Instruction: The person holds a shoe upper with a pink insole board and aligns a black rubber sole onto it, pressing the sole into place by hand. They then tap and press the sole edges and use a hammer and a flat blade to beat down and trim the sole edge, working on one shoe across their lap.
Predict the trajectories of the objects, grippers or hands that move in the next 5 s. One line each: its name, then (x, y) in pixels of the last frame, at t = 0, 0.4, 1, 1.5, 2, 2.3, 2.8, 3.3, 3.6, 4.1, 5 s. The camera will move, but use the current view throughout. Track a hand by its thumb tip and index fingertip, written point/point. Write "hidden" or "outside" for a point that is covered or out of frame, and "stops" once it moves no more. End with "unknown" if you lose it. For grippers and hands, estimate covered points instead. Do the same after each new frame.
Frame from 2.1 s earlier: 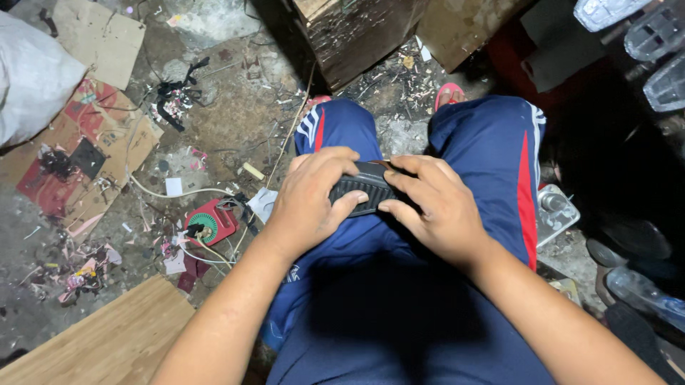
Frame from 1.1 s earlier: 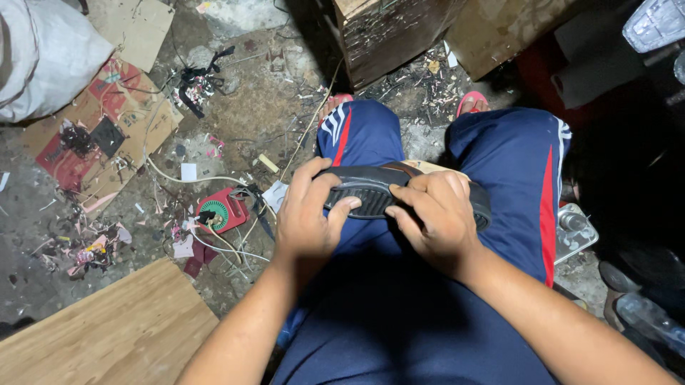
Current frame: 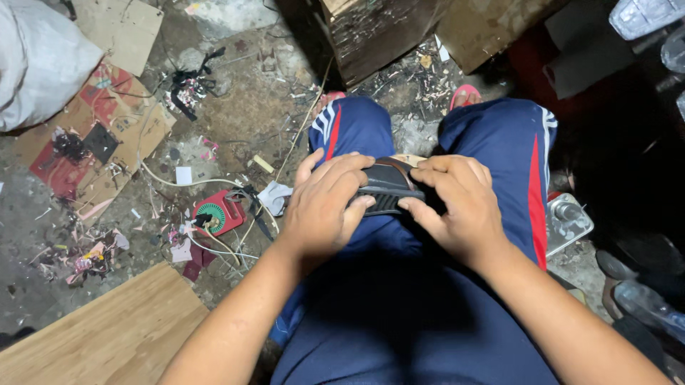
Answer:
black shoe with ribbed rubber sole: (390, 186) (393, 184) (393, 187) (393, 186) (398, 191) (376, 192) (379, 195) (366, 196) (354, 196) (367, 196) (424, 184)
left hand: (369, 203)/(364, 180) (377, 192)/(366, 178) (380, 190)/(364, 183) (383, 194)/(364, 189) (390, 202)/(372, 190) (364, 202)/(354, 184) (362, 204)/(347, 190) (338, 211)/(330, 181) (339, 207)/(329, 197) (336, 213)/(323, 200) (426, 220)/(411, 151)
right hand: (405, 205)/(416, 176) (406, 199)/(413, 179) (406, 195)/(416, 183) (398, 197)/(422, 173) (406, 203)/(411, 179) (387, 203)/(392, 186) (381, 210)/(387, 176) (383, 206)/(381, 172) (368, 210)/(369, 186) (364, 205)/(382, 175) (460, 205)/(458, 159)

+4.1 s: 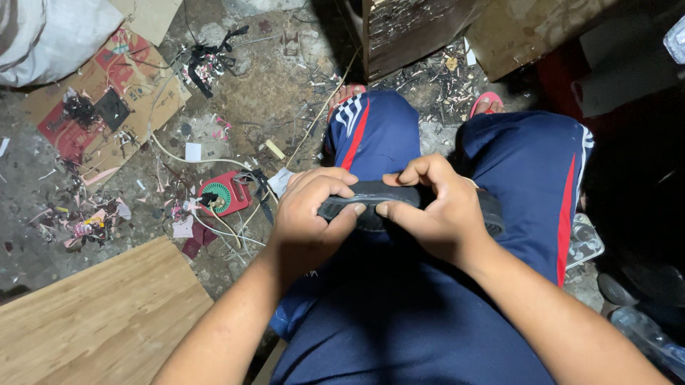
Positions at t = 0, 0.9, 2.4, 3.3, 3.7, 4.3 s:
black shoe with ribbed rubber sole: (390, 197) (458, 192) (464, 198) (427, 196) (406, 191) (419, 198)
left hand: (357, 210)/(346, 196) (456, 229)/(449, 157) (470, 225)/(473, 163) (396, 198)/(414, 169) (402, 206)/(398, 170) (400, 216)/(396, 183)
right hand: (385, 205)/(406, 177) (491, 217)/(497, 171) (492, 215)/(497, 195) (443, 218)/(458, 186) (423, 209)/(434, 189) (424, 224)/(431, 181)

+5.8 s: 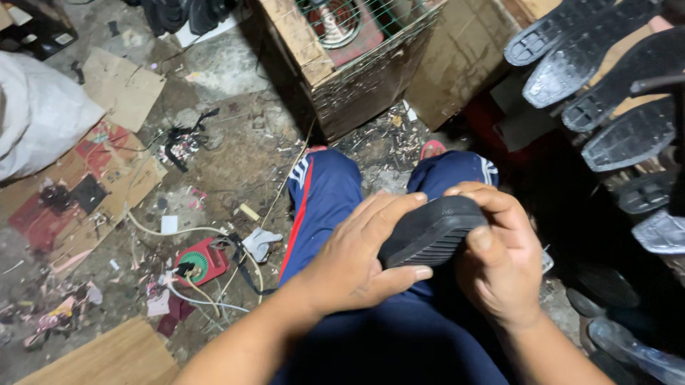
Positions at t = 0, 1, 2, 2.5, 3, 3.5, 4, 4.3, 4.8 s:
black shoe with ribbed rubber sole: (430, 232) (441, 266) (435, 272) (438, 283) (426, 297) (422, 283) (415, 231) (406, 228) (404, 228)
left hand: (419, 276)/(416, 198) (431, 297)/(445, 250) (436, 297)/(447, 254) (428, 317)/(448, 266) (421, 333)/(445, 282) (412, 321)/(438, 262) (415, 252)/(415, 200) stops
right hand: (470, 235)/(468, 200) (472, 277)/(478, 246) (471, 277)/(479, 264) (476, 303)/(489, 278) (478, 318)/(500, 288) (476, 311)/(482, 268) (460, 242)/(460, 221) (439, 237)/(442, 225) (424, 235)/(432, 212)

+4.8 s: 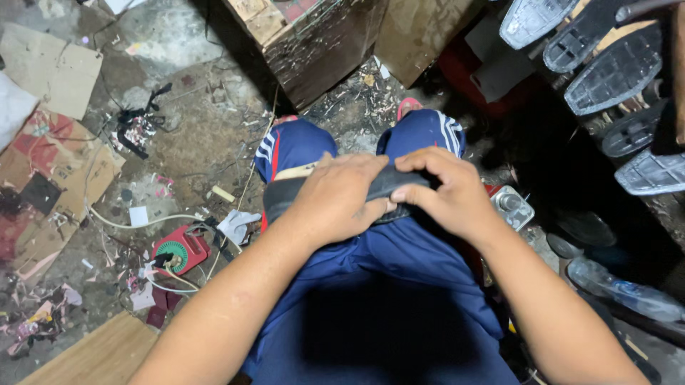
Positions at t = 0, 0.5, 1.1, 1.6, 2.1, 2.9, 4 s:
black shoe with ribbed rubber sole: (378, 189) (349, 189) (337, 179) (366, 156) (373, 153) stops
cobbler's hammer with wooden handle: (679, 56) hidden hidden hidden hidden (511, 214) (602, 185)
left hand: (391, 209)/(388, 162) (320, 218)/(303, 167) (324, 199)/(298, 159) (320, 149)/(306, 130) (322, 138)/(311, 125) (322, 138)/(307, 129) (320, 139)/(306, 130)
right hand: (399, 195)/(406, 169) (408, 187)/(405, 167) (366, 194)/(370, 163) unknown

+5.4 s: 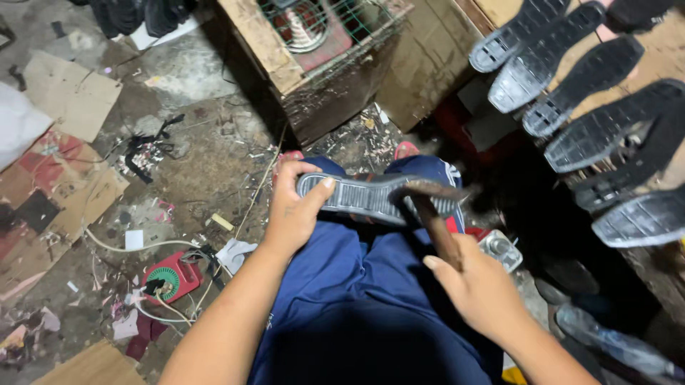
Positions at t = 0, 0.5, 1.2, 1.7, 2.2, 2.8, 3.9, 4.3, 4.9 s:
black shoe with ribbed rubber sole: (377, 200) (376, 197) (384, 196) (349, 233) (349, 245) (348, 241) (347, 233) (349, 232) (355, 224)
cobbler's hammer with wooden handle: (432, 219) (503, 257) (404, 230) (471, 235) (420, 223) (414, 213) (397, 184) (404, 178) (423, 204)
left hand: (330, 183)/(318, 173) (333, 180)/(315, 169) (325, 191)/(327, 173) (320, 208)/(324, 172) (320, 211)/(325, 183) (325, 207)/(328, 187) (338, 192)/(339, 178) (334, 185)/(339, 186) (333, 158)/(352, 177)
right hand: (435, 267)/(452, 245) (419, 252)/(427, 263) (400, 274)/(409, 256) (461, 244)/(450, 242) (403, 227)/(405, 241) (384, 225)/(398, 234) (367, 211)/(388, 205) (380, 201)/(390, 199) (383, 208)/(412, 191)

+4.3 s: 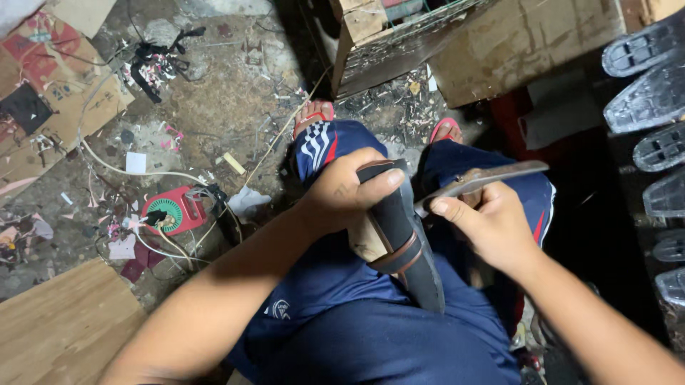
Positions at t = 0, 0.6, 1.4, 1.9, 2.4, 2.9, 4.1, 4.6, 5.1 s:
black shoe with ribbed rubber sole: (400, 235) (411, 231) (415, 217) (420, 221) (421, 210) (468, 241) (468, 185) (467, 175) (461, 176)
cobbler's hammer with wooden handle: (474, 186) (507, 235) (511, 212) (528, 207) (525, 216) (488, 343) (504, 301) (501, 278) (512, 268)
left hand: (397, 180)/(396, 177) (405, 149)/(416, 172) (427, 145)/(429, 167) (427, 150)/(430, 170) (401, 125)/(421, 144) (442, 210)/(460, 242) (447, 191)/(439, 166) (443, 180)/(444, 167) (446, 167)/(442, 152)
right hand: (439, 205)/(449, 204) (453, 224)/(496, 216) (460, 202)/(497, 197) (460, 205)/(503, 204) (455, 203)/(489, 201) (439, 313)/(471, 318) (460, 279)/(479, 283) (460, 262)/(483, 261) (471, 245)/(493, 252)

